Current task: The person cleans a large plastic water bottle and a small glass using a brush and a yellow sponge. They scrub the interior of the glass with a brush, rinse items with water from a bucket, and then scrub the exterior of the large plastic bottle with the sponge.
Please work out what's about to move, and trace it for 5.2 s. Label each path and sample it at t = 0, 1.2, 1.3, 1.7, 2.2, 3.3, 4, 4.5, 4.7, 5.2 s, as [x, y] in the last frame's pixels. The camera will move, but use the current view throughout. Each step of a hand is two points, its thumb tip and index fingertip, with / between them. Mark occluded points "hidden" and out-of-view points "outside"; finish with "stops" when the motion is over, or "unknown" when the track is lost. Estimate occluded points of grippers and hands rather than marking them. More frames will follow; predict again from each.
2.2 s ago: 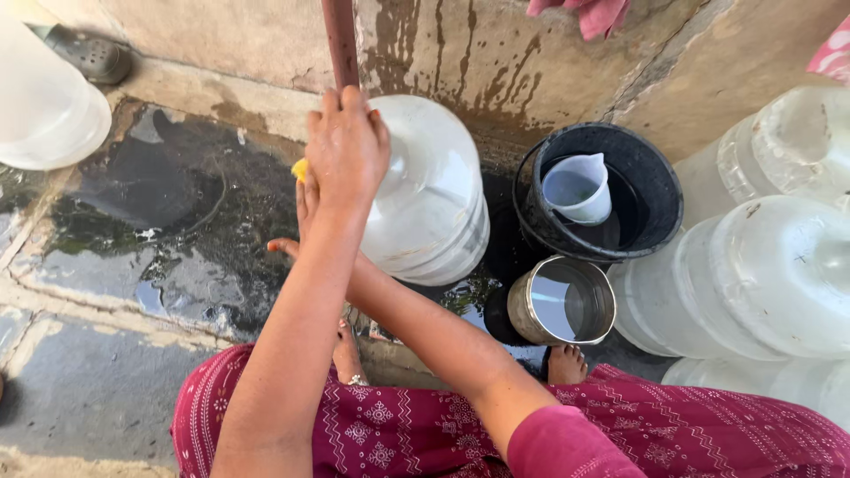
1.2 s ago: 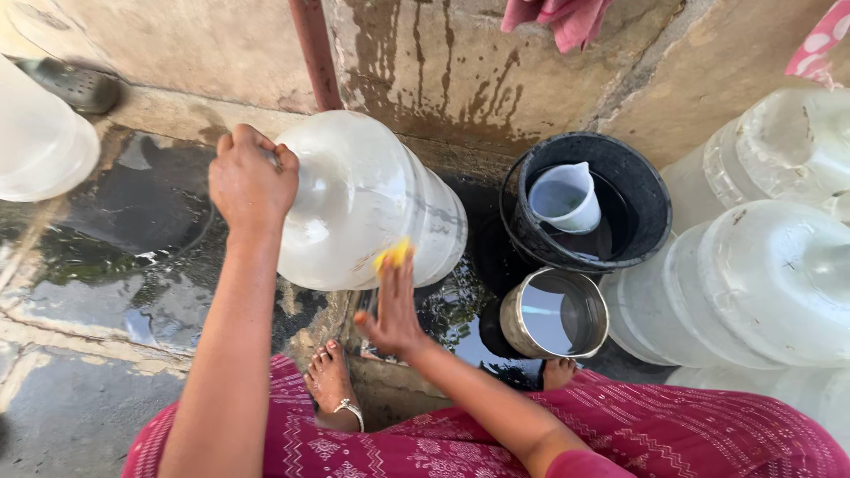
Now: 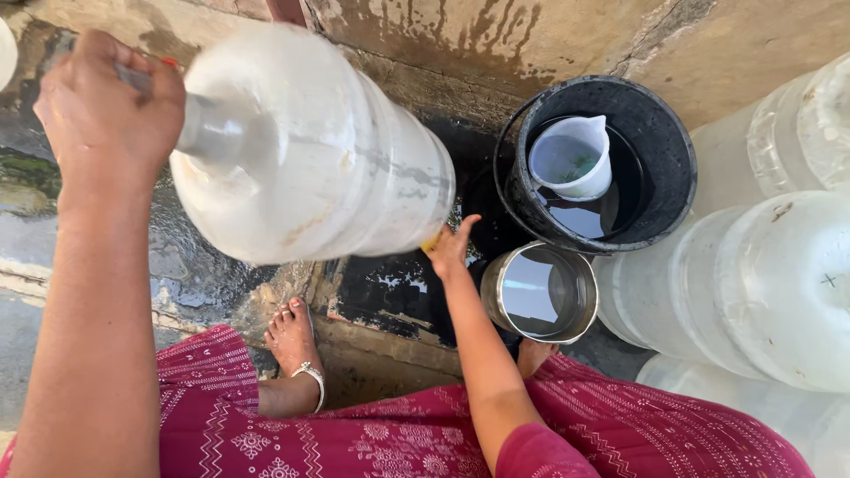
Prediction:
large clear plastic water bottle: [308, 153] [293, 162] [292, 160] [288, 153] [288, 159] [304, 155] [289, 145] [276, 141] [283, 149] [295, 160]
yellow sponge: [432, 240] [366, 101] [358, 92] [310, 232] [243, 263] [332, 184] [426, 196] [442, 189] [437, 178] [420, 143]
left hand: [152, 82]/[134, 82] [163, 98]/[130, 87] [165, 91]/[127, 83] [167, 79]/[124, 70] [167, 71]/[131, 69] [171, 84]/[143, 83] [134, 93]/[113, 83] [93, 96]/[76, 89] [96, 97]/[76, 92] [190, 108]/[140, 97]
right hand: [482, 217]/[436, 217] [399, 113]/[371, 86] [396, 98]/[360, 68] [282, 299]/[321, 225] [222, 334]/[218, 269] [318, 231]/[351, 172] [421, 208]/[434, 187] [440, 194]/[440, 178] [469, 209]/[421, 202] [446, 147]/[416, 132]

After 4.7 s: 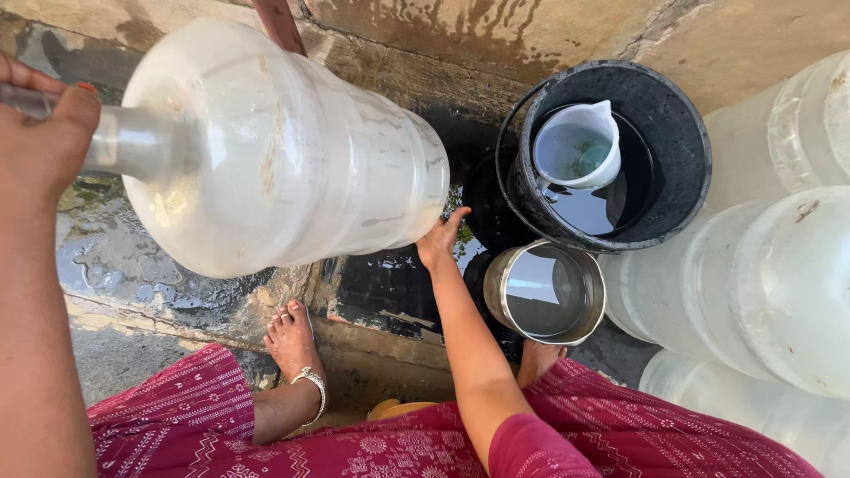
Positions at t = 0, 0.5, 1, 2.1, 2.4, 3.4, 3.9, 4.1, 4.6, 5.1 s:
large clear plastic water bottle: [276, 153] [286, 169] [276, 170] [279, 153] [268, 171] [254, 172] [262, 163] [256, 161] [271, 178] [313, 199]
yellow sponge: [438, 180] [419, 145] [451, 172] [359, 217] [407, 133] [339, 227] [386, 178] [380, 188] [382, 161] [384, 134]
left hand: [77, 104]/[56, 99] [171, 117]/[116, 108] [128, 109]/[75, 104] [158, 88]/[92, 67] [194, 115]/[141, 80] [169, 119]/[110, 100] [172, 123]/[108, 103] [166, 127]/[103, 105] [140, 133]/[81, 115] [187, 123]/[137, 114]
right hand: [472, 209]/[423, 202] [446, 150]/[415, 133] [455, 167]/[451, 153] [344, 296]/[370, 235] [445, 167]/[420, 125] [307, 301]/[355, 216] [396, 233]/[405, 171] [372, 233]/[392, 172] [485, 190]/[434, 196] [400, 174]/[401, 134]

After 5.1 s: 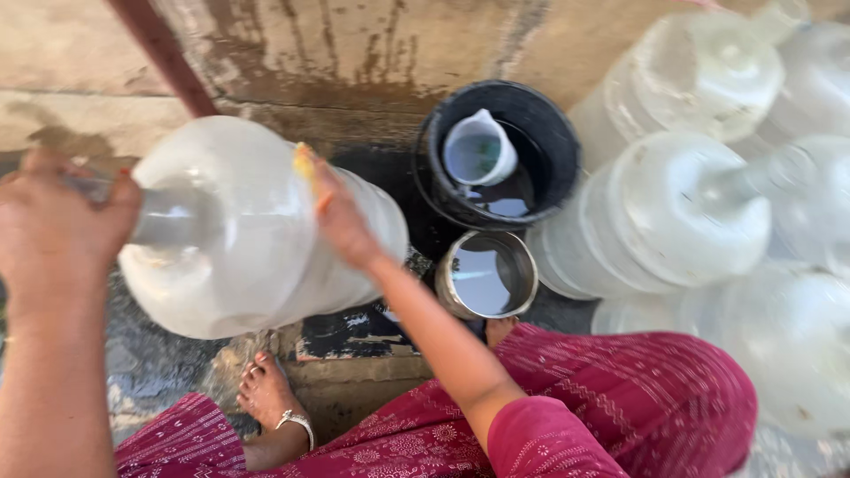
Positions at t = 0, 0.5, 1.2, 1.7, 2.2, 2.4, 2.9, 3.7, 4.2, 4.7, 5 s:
large clear plastic water bottle: [252, 228] [265, 225] [261, 234] [259, 230] [277, 251] [277, 242] [239, 232] [245, 240] [258, 244] [263, 237] [264, 239]
yellow sponge: [304, 162] [344, 156] [290, 181] [300, 228] [334, 224] [307, 256] [231, 277] [373, 198] [304, 149] [292, 254] [262, 283]
left hand: [123, 184]/[74, 185] [193, 181]/[153, 146] [249, 172]/[186, 138] [289, 173]/[240, 138] [330, 215]/[293, 166] [340, 208]/[292, 160] [284, 186]/[235, 143] [267, 214]/[242, 159] [306, 229]/[276, 181] [314, 198]/[269, 164] [316, 202]/[266, 161]
right hand: [325, 191]/[320, 160] [376, 176]/[347, 149] [270, 265]/[277, 164] [287, 329]/[302, 220] [285, 307]/[338, 213] [244, 352]/[257, 262] [225, 361]/[202, 289] [359, 221]/[379, 184] [299, 220]/[299, 147] [236, 324]/[238, 268] [248, 348]/[226, 320]

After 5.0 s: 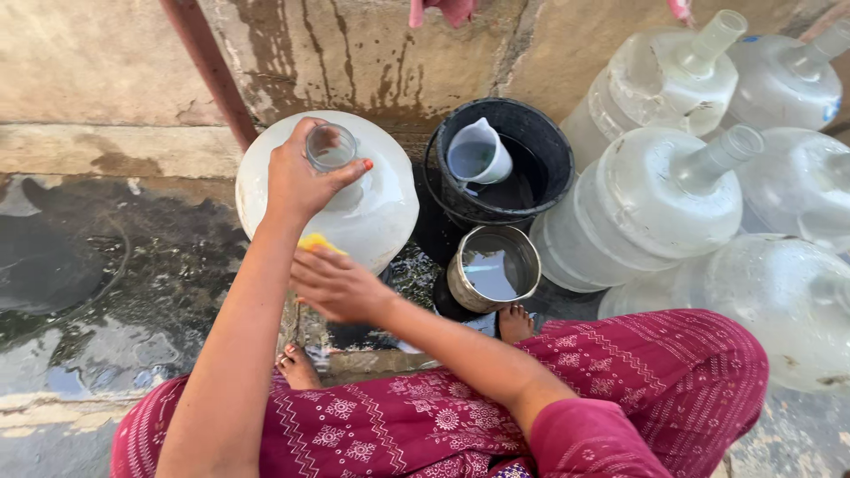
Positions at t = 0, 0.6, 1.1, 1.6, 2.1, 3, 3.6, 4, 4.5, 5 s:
large clear plastic water bottle: [328, 195] [315, 214] [342, 204] [346, 207] [337, 202] [327, 206] [336, 193] [339, 197] [330, 196] [327, 199]
yellow sponge: [316, 246] [390, 176] [388, 177] [389, 173] [371, 238] [354, 147] [315, 198] [301, 210] [391, 217] [395, 203]
left hand: [367, 165]/[331, 137] [357, 154]/[325, 120] [364, 151]/[323, 126] [373, 154]/[341, 121] [362, 145]/[329, 115] [342, 150]/[315, 113] [342, 151]/[321, 109] [344, 156]/[316, 121] [344, 145]/[319, 117] [344, 154]/[309, 129]
right hand: [304, 300]/[288, 274] [372, 216]/[389, 170] [367, 212]/[384, 163] [377, 211]/[389, 161] [351, 297]/[356, 238] [340, 191]/[353, 134] [275, 272]/[274, 210] [285, 287]/[268, 231] [367, 262]/[397, 212] [375, 245]/[403, 197]

